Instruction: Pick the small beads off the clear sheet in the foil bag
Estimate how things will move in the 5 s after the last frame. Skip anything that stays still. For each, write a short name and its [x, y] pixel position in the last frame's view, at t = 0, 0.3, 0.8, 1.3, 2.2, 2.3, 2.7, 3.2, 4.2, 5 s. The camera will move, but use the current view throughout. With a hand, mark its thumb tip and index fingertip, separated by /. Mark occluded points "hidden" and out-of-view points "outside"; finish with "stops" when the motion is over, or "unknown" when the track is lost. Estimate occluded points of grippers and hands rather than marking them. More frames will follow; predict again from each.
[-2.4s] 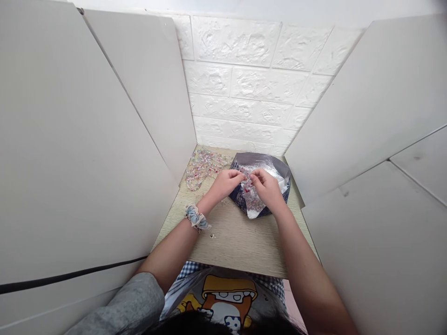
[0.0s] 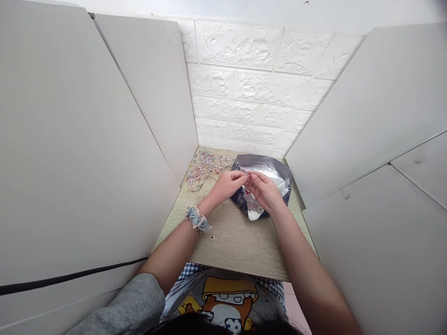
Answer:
left hand: [249, 177]/[251, 183] [249, 177]/[251, 183] [249, 177]/[249, 185] [249, 178]/[251, 184] [249, 176]/[242, 189] [249, 176]/[242, 188] [249, 176]/[248, 183] [248, 174]/[249, 180] [242, 176]/[243, 183] [246, 180]/[242, 189]
right hand: [252, 176]/[250, 174] [252, 176]/[250, 174] [250, 178]/[248, 175] [252, 176]/[249, 174] [247, 179]/[245, 175] [246, 180]/[244, 176] [261, 181]/[249, 174] [259, 189]/[252, 191] [254, 179]/[253, 184] [255, 174]/[254, 177]

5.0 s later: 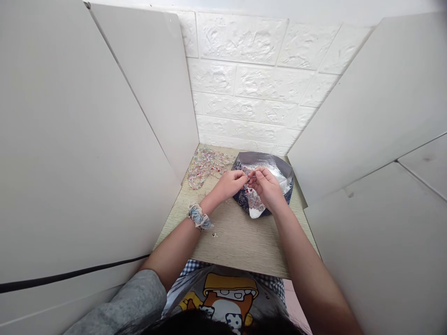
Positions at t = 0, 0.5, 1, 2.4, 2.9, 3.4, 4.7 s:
left hand: [248, 178]/[243, 187] [247, 179]/[245, 187] [247, 179]/[245, 187] [251, 176]/[251, 178] [252, 177]/[253, 181] [253, 177]/[253, 182] [253, 176]/[248, 190]
right hand: [256, 172]/[255, 175] [258, 170]/[258, 173] [261, 169]/[261, 172] [253, 176]/[252, 175] [253, 177]/[254, 175] stops

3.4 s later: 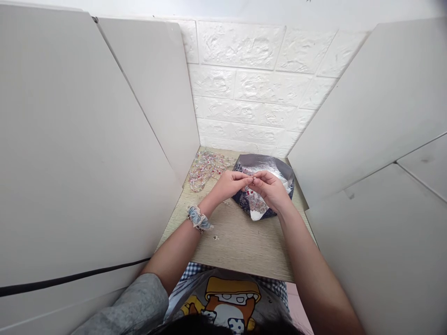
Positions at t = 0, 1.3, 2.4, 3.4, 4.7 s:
thin clear beading thread: hidden hidden hidden [257, 175] [270, 170]
left hand: [254, 179]/[254, 184] [254, 179]/[249, 192] [255, 179]/[254, 188] [254, 179]/[252, 188] [248, 174]/[246, 183]
right hand: [254, 180]/[255, 178] [252, 182]/[253, 180] [257, 176]/[255, 178] [266, 172]/[264, 167] [304, 166]/[292, 158]

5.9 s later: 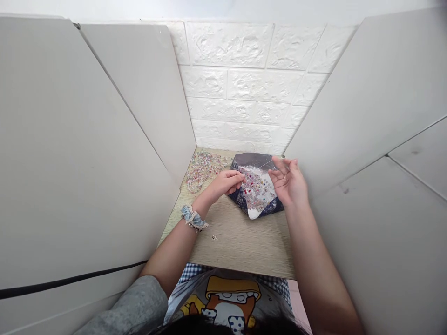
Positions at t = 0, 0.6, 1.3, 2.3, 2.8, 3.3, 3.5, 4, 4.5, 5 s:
thin clear beading thread: [261, 171] [268, 169] [265, 164] [232, 172] [252, 179] [241, 161] [238, 160] [240, 172] [240, 172] [245, 171]
left hand: [246, 176]/[244, 184] [247, 178]/[249, 181] [234, 164]/[247, 182] [224, 157]/[242, 175] [246, 177]/[248, 191] [211, 155]/[218, 163] [220, 159]/[222, 155] [239, 165]/[245, 168] [241, 169]/[249, 177] [238, 169]/[241, 176]
right hand: [294, 158]/[285, 162] [310, 158]/[295, 160] [327, 130]/[303, 143] [242, 164]/[239, 177] [257, 171]/[259, 183] [271, 164]/[266, 168] [258, 168]/[252, 165] [246, 178]/[240, 172] [246, 178]/[238, 169] [256, 170]/[251, 156]

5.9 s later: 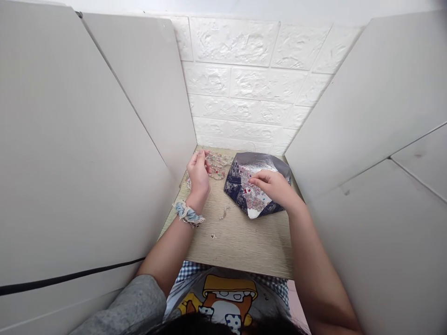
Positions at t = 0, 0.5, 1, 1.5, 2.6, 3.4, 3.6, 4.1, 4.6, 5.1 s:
thin clear beading thread: [228, 169] [230, 162] [240, 176] [245, 176] [245, 178] hidden hidden hidden hidden hidden
right hand: [251, 178]/[250, 183] [252, 172]/[245, 174] [235, 184]/[232, 187] [249, 177]/[244, 179] [247, 180]/[242, 183] [250, 192]/[247, 194] [251, 192]/[248, 195] [251, 174]/[252, 181] [250, 175]/[248, 174] [252, 170]/[248, 171]

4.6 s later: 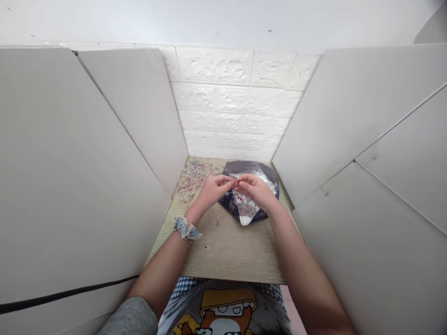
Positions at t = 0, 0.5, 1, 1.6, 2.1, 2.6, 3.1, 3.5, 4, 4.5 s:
right hand: [239, 183]/[238, 182] [241, 179]/[238, 180] [239, 179]/[235, 181] [238, 179]/[234, 182] [239, 179]/[235, 181] [238, 180]/[235, 180] [238, 180]/[235, 180] [236, 181]/[233, 182] [234, 182]/[231, 182] [235, 183]/[228, 185]

